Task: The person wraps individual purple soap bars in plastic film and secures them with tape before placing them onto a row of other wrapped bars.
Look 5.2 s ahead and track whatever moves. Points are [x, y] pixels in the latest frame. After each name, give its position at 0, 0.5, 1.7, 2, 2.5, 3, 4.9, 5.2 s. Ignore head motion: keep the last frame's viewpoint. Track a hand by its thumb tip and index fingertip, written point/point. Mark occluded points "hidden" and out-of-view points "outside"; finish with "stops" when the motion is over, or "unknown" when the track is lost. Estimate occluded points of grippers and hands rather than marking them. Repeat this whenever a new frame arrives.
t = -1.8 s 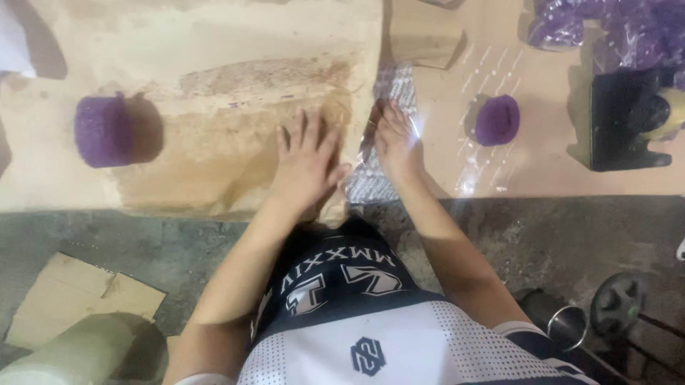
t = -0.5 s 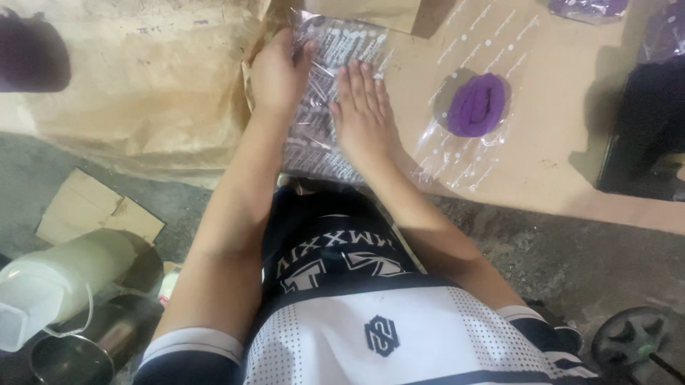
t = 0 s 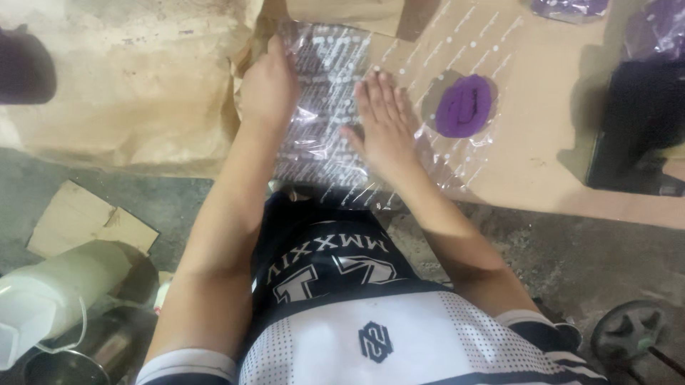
purple swirl soap bar: [9, 64] [9, 64] [410, 111] [403, 111] [433, 188] stops
clear printed film sheet: [359, 115] [381, 129] [384, 129] [399, 128] [430, 187] stops
stack of printed film sheets: [323, 107] [323, 107] [323, 107] [323, 107] [323, 107] [323, 107] [484, 202] [427, 185]
stained brown paper sheet: [123, 70] [123, 70] [123, 70] [123, 70] [215, 100] [226, 130] hidden hidden
left hand: [289, 57]/[279, 51] [360, 159]/[373, 126] [374, 185]/[378, 139] [375, 180]/[375, 134] [191, 173]/[131, 177] [195, 192]/[175, 170] unknown
right hand: [347, 127]/[367, 83] [388, 120]/[393, 77] [387, 133]/[439, 86] [384, 134]/[418, 94] [323, 199]/[302, 159] [341, 77]/[338, 71] [434, 209]/[453, 198] [421, 209]/[438, 189]

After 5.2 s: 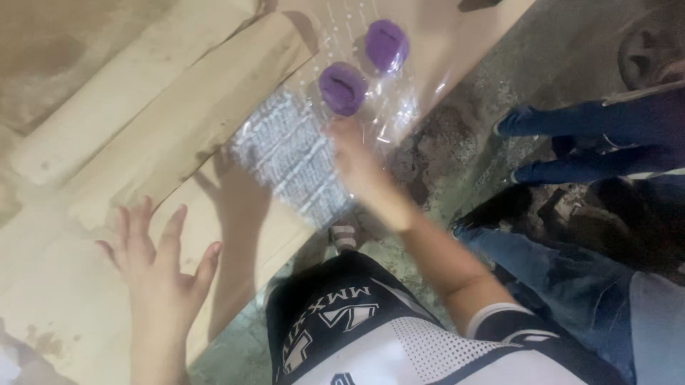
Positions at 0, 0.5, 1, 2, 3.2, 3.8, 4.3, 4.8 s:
purple swirl soap bar: [386, 46] [386, 46] [386, 46] [336, 132] [402, 104] [359, 123] [359, 138] [366, 140]
clear printed film sheet: [386, 59] [362, 96] [340, 109] [319, 123] [471, 67] [387, 115] [378, 144] [390, 138]
stack of printed film sheets: [291, 155] [288, 202] [224, 239] stops
left hand: [218, 251]/[186, 212] [318, 238]/[304, 213] [356, 169]/[351, 159] [356, 175]/[349, 138] [355, 163]/[346, 143] [346, 162]/[341, 151] [345, 165]/[347, 155] [338, 143]/[328, 136]
right hand: [333, 160]/[326, 134] [405, 146]/[385, 139] [386, 149]/[380, 139] [303, 86]/[303, 38] outside/[464, 0] [359, 158]/[350, 161] [358, 149]/[359, 123] [366, 146]/[377, 106]

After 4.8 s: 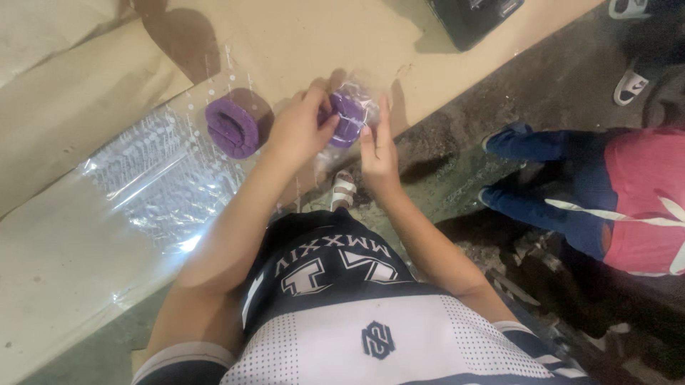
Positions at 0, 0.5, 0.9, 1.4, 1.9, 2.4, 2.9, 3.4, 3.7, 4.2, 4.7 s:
purple swirl soap bar: [345, 118] [332, 116] [334, 103] [333, 108] [342, 112] [336, 110] [336, 105] [339, 107] [327, 104] [321, 109] [338, 129]
clear printed film sheet: [349, 113] [331, 116] [332, 100] [334, 102] [342, 111] [338, 109] [337, 104] [338, 106] [328, 105] [327, 107] [338, 129]
black tape dispenser: [476, 15] [476, 15] [476, 15] [476, 15] [476, 15] [476, 15] [476, 15] [476, 15] [476, 15] outside outside
left hand: [333, 120]/[324, 109] [330, 131]/[316, 80] [326, 124]/[304, 111] [325, 116]/[323, 88] [320, 118]/[330, 105] [331, 131]/[332, 117] [328, 126]/[329, 111] [326, 127]/[331, 105] [320, 124]/[329, 97] [306, 121]/[311, 92] [343, 146]/[327, 94]
right hand: [361, 133]/[385, 95] [354, 130]/[332, 82] [346, 129]/[354, 98] [344, 113]/[354, 88] [354, 132]/[345, 116] outside [464, 54]/[456, 66] [345, 118]/[353, 83] [327, 106]/[344, 61] [478, 21]/outside [374, 111]/[362, 75]

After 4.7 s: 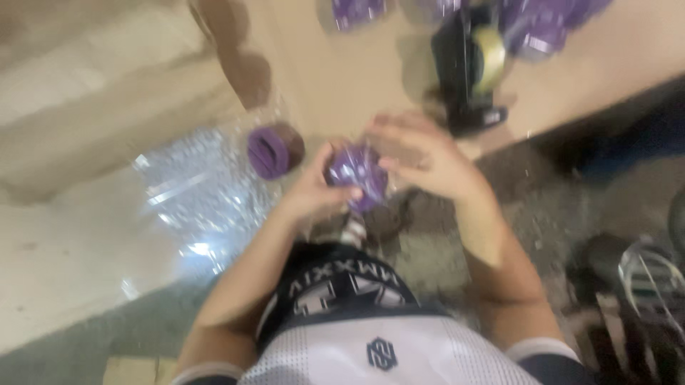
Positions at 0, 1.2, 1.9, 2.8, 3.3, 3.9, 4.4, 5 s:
purple swirl soap bar: [356, 176] [353, 163] [352, 151] [352, 161] [359, 174] [371, 159] [369, 159] [364, 163]
clear printed film sheet: [356, 176] [353, 163] [352, 151] [352, 158] [359, 174] [371, 159] [369, 159] [364, 163]
left hand: [359, 191]/[351, 146] [352, 178]/[341, 147] [348, 168]/[349, 155] [344, 164]/[347, 155] [344, 171]/[351, 164] [359, 177]/[367, 161] [360, 179]/[367, 164] [359, 177]/[364, 153]
right hand: [390, 165]/[383, 135] [367, 178]/[366, 146] [364, 174]/[358, 156] [357, 164]/[361, 151] [366, 184]/[365, 168] [482, 101]/[478, 101] [435, 164]/[430, 171] [374, 167]/[380, 146]

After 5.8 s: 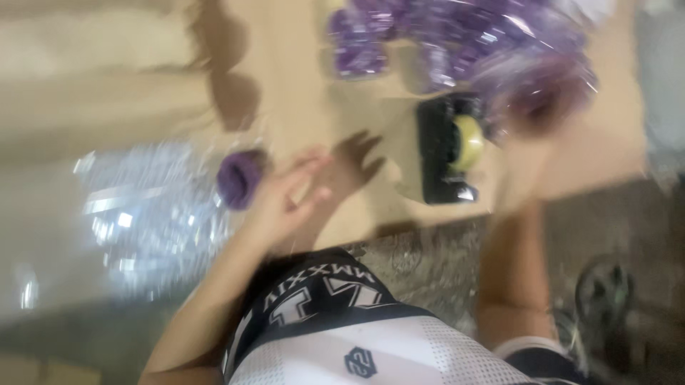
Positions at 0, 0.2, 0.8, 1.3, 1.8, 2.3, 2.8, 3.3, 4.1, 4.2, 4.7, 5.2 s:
purple swirl soap bar: [535, 86] [557, 12] hidden hidden hidden hidden hidden hidden hidden hidden hidden hidden
purple swirl soap bar: [240, 180] [240, 180] [255, 164] [248, 151] [248, 151] [248, 151] [270, 153] [261, 143] [264, 152] [271, 157] [272, 166] [253, 173]
clear printed film sheet: [535, 86] [557, 12] hidden hidden hidden hidden hidden hidden hidden hidden hidden hidden
clear printed film sheet: [238, 184] [238, 184] [261, 170] [262, 150] [257, 152] [260, 151] [275, 139] [268, 136] [276, 158] [282, 162] [271, 167] [259, 173]
left hand: [319, 195]/[318, 160] [222, 185]/[212, 167] [263, 247]/[272, 225] [269, 229]/[276, 220] [254, 222]/[258, 218] [257, 216]/[266, 209] [266, 162]/[257, 140] [291, 199]/[297, 156] [282, 179]/[270, 137] [280, 181]/[281, 146] [270, 197]/[262, 170] [251, 201]/[247, 171]
right hand: [502, 115]/[530, 83] [552, 33]/outside [291, 113]/[295, 108] [298, 214]/[297, 181] [285, 174]/[287, 169] [337, 197]/[338, 181] [316, 166]/[321, 152] [293, 115]/[291, 99] [310, 173]/[292, 162] [315, 177]/[300, 168] [433, 158]/[429, 162] [358, 212]/[352, 216]

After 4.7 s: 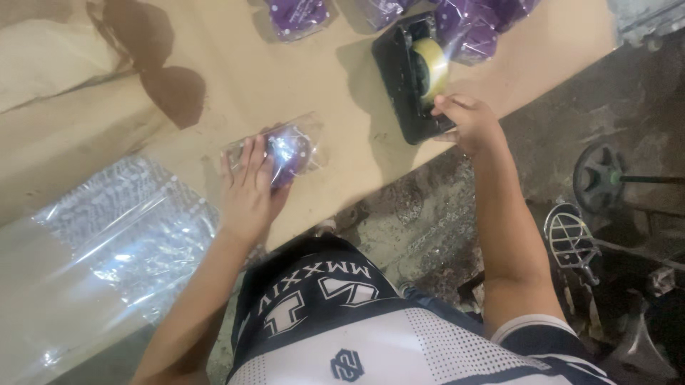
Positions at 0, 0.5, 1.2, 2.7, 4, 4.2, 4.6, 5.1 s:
purple swirl soap bar: [285, 154] [267, 166] [272, 174] [270, 174] [272, 186] [281, 174] [277, 177] [274, 187]
clear printed film sheet: [280, 153] [270, 162] [285, 165] [284, 170] [278, 186] [281, 176] stops
left hand: [287, 183]/[271, 159] [268, 192]/[256, 164] [292, 198]/[269, 167] [278, 185]/[253, 178] [270, 201]/[271, 182] [271, 197]/[274, 182] [269, 194]/[270, 179] [276, 196]/[276, 181]
right hand: [445, 96]/[440, 102] [377, 173]/[371, 179] [312, 187]/[319, 145] [302, 187]/[302, 151] [380, 148]/[385, 133] [431, 96]/[431, 95] [427, 145]/[420, 154] [292, 186]/[287, 161]

